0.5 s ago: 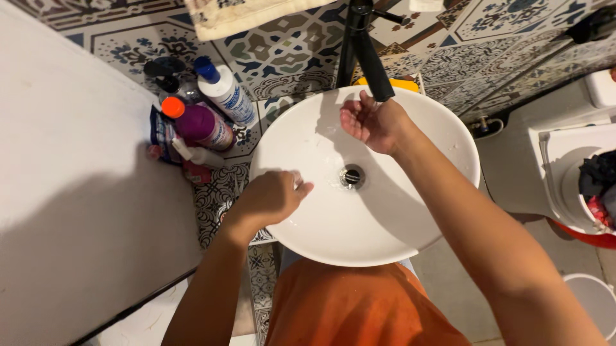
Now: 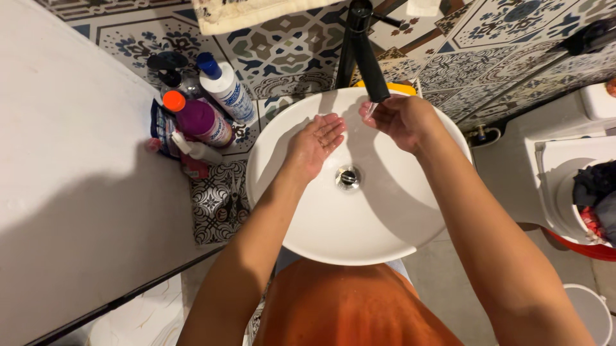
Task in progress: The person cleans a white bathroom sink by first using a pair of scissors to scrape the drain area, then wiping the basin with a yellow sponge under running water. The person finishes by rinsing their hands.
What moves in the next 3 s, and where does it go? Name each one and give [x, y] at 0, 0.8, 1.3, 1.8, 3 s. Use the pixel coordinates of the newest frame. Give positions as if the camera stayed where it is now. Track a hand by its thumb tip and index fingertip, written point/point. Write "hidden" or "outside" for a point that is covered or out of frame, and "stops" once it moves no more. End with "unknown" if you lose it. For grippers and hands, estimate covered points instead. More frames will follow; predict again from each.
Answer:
black faucet lever: [386, 19] [381, 35] stops
left hand: [316, 118]/[333, 119] [323, 146]/[325, 143] [365, 163]/[362, 160] [377, 166]/[371, 169] [368, 194]/[380, 169]
right hand: [389, 99]/[372, 97] [370, 62]/[393, 50] [392, 153]/[388, 152] [367, 166]/[355, 116] [543, 191]/[540, 185]

